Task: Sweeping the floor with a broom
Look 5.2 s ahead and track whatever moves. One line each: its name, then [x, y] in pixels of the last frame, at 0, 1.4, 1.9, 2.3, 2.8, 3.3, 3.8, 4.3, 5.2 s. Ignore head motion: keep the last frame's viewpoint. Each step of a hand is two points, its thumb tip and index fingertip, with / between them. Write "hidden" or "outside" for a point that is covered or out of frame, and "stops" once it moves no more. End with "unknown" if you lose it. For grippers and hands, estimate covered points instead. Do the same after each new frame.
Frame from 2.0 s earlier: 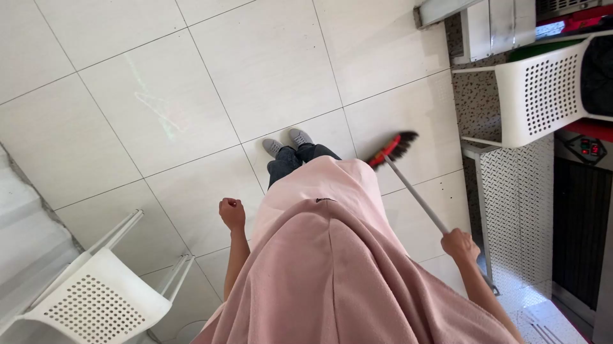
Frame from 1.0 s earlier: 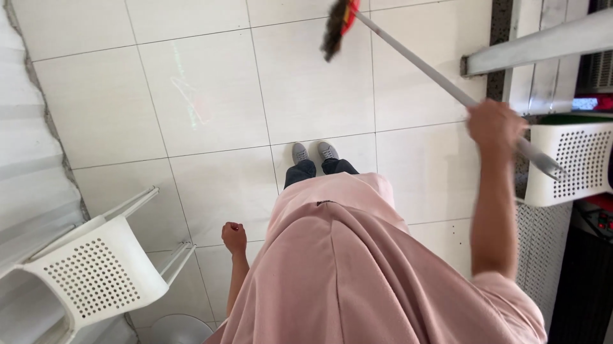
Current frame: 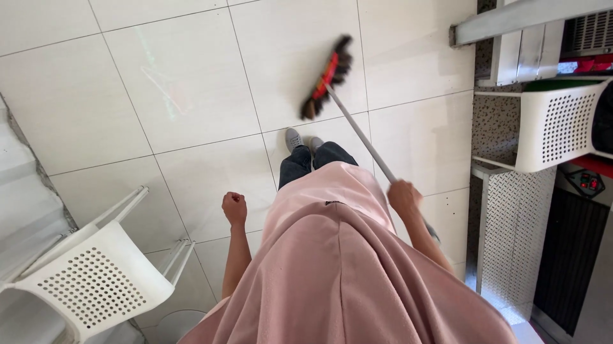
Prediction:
red broom with gray handle: [354, 126] [477, 233] [498, 158] [476, 86] outside outside [511, 164] [442, 209] [371, 9]
left hand: [239, 197]/[239, 198] [301, 158]/[298, 160] [286, 154]/[285, 154] [266, 130]/[266, 130] [262, 138]/[262, 138] [252, 134]/[250, 134] [274, 88]/[275, 90] [254, 94]/[253, 94] [254, 109]/[253, 109]
right hand: [394, 192]/[396, 196] [480, 255]/[478, 257] [501, 188]/[499, 190] [487, 126]/[485, 128] [409, 27]/[405, 30] [450, 39]/[463, 25] [542, 214]/[548, 232] [446, 240]/[447, 247] [402, 65]/[408, 72]

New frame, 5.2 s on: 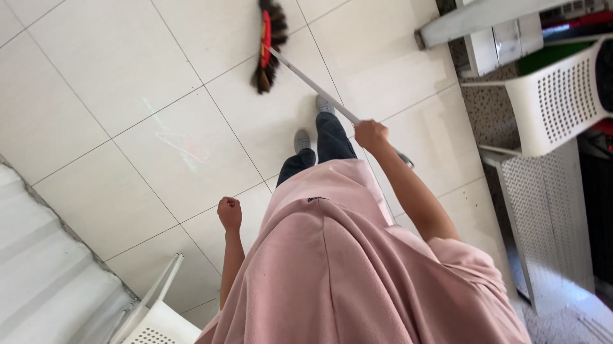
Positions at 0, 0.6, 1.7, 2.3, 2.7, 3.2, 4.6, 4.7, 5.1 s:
red broom with gray handle: [312, 85] [441, 94] [449, 85] outside outside outside outside outside outside
left hand: [235, 201]/[234, 201] [246, 160]/[247, 161] [260, 136]/[259, 136] [262, 139]/[261, 139] [263, 146]/[264, 147] [273, 142]/[272, 142] [234, 154]/[235, 154] [225, 149]/[227, 150] [235, 161]/[235, 162]
right hand: [357, 124]/[365, 128] [532, 139]/[557, 175] [479, 133]/[481, 142] [403, 21]/[412, 27] outside [520, 4]/[519, 13] outside outside outside

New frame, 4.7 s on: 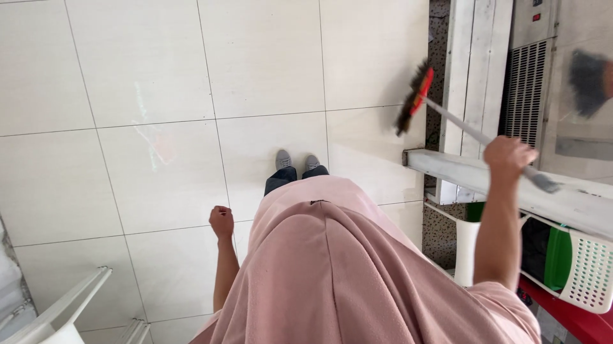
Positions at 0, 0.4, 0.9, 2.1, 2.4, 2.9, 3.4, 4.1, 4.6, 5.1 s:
red broom with gray handle: [458, 122] [429, 120] [331, 71] [425, 170] [376, 171] [309, 115] [427, 147] [359, 164] [309, 135] [233, 219]
left hand: [226, 208]/[227, 209] [230, 221]/[229, 222] [247, 228]/[246, 228] [247, 206]/[243, 206] [250, 202]/[249, 202] [245, 217]/[245, 216] [247, 228]/[248, 230] [280, 232]/[279, 231] [249, 231]/[250, 229] [257, 249]/[257, 246]
right hand: [494, 146]/[502, 162] [449, 143]/[450, 148] [363, 90]/[365, 91] [446, 200]/[444, 206] [406, 201]/[412, 206] [354, 143]/[361, 144] [477, 184]/[488, 199] [409, 200]/[414, 206] [366, 162]/[380, 162] [274, 195]/[276, 185]

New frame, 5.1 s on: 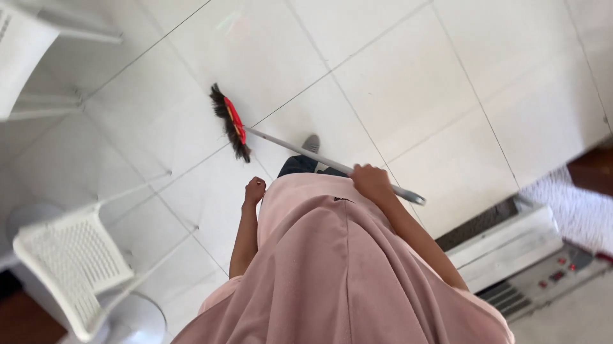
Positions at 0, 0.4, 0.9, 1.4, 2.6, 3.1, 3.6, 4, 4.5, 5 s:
red broom with gray handle: [302, 151] [318, 134] [416, 88] [275, 149] [405, 60] [241, 126] [274, 83] [378, 14] [279, 21] [131, 90]
left hand: [265, 184]/[265, 181] [263, 215]/[263, 214] [277, 197]/[276, 196] [274, 200]/[274, 202] [265, 196]/[269, 197] [254, 190]/[257, 191] [243, 204]/[241, 206] [172, 154]/[176, 158] [201, 166]/[202, 171] [158, 162]/[161, 164]
right hand: [352, 178]/[358, 174] [379, 144]/[382, 138] [482, 114]/[505, 126] [343, 152]/[344, 143] [482, 85]/[508, 97] [302, 126]/[309, 126] [326, 84]/[330, 83] [443, 33]/[453, 38] [342, 26]/[360, 27] [182, 80]/[184, 79]

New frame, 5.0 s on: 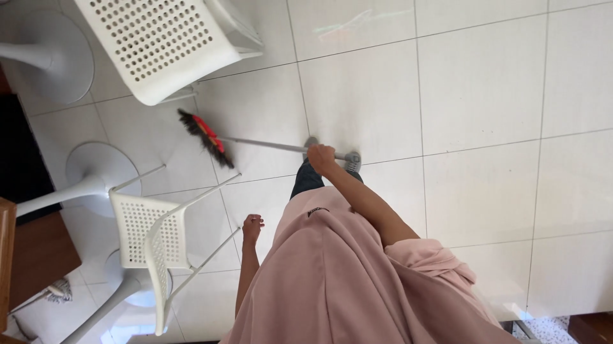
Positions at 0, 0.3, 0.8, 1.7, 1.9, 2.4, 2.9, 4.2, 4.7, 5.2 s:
red broom with gray handle: [268, 145] [314, 124] [479, 159] outside outside outside outside outside outside outside
left hand: [261, 216]/[261, 215] [263, 229]/[263, 226] [253, 175]/[255, 177] [249, 152]/[253, 156] [258, 145]/[262, 148] [262, 92]/[267, 94] [258, 62]/[263, 66] [251, 98]/[256, 101] [238, 74]/[245, 75] [236, 37]/[243, 42]
right hand: [316, 156]/[317, 154] [371, 157]/[369, 148] [529, 231]/[538, 223] [310, 33]/[317, 39] outside outside outside outside outside outside

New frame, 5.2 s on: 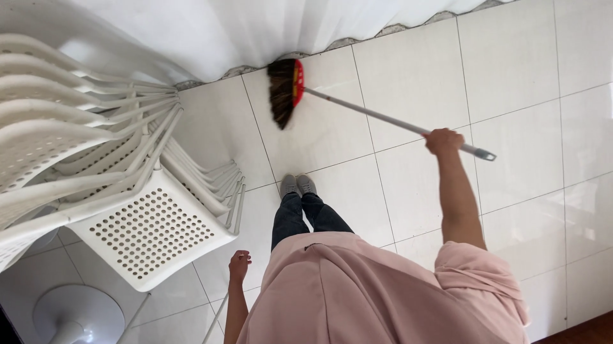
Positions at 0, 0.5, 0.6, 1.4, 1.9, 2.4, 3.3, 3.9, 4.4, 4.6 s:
red broom with gray handle: [366, 111] [442, 84] [448, 85] [325, 158] [372, 156] [443, 157] [325, 230] [425, 238] [429, 240] [391, 276]
left hand: [245, 255]/[250, 252] [244, 266]/[249, 264] [246, 265]/[250, 264] [250, 252]/[250, 249] [251, 263]/[251, 260] [248, 249]/[251, 250] [262, 270]/[263, 268] [289, 299]/[289, 296] [294, 308]/[296, 304] [290, 309]/[290, 307]
right hand: [422, 133]/[436, 142] [488, 108]/[498, 117] [490, 111]/[499, 118] [382, 170]/[392, 174] [434, 172]/[446, 174] [488, 189]/[501, 195] [366, 256]/[374, 253] [487, 271]/[492, 275] [476, 287]/[489, 295] [448, 326]/[463, 329]

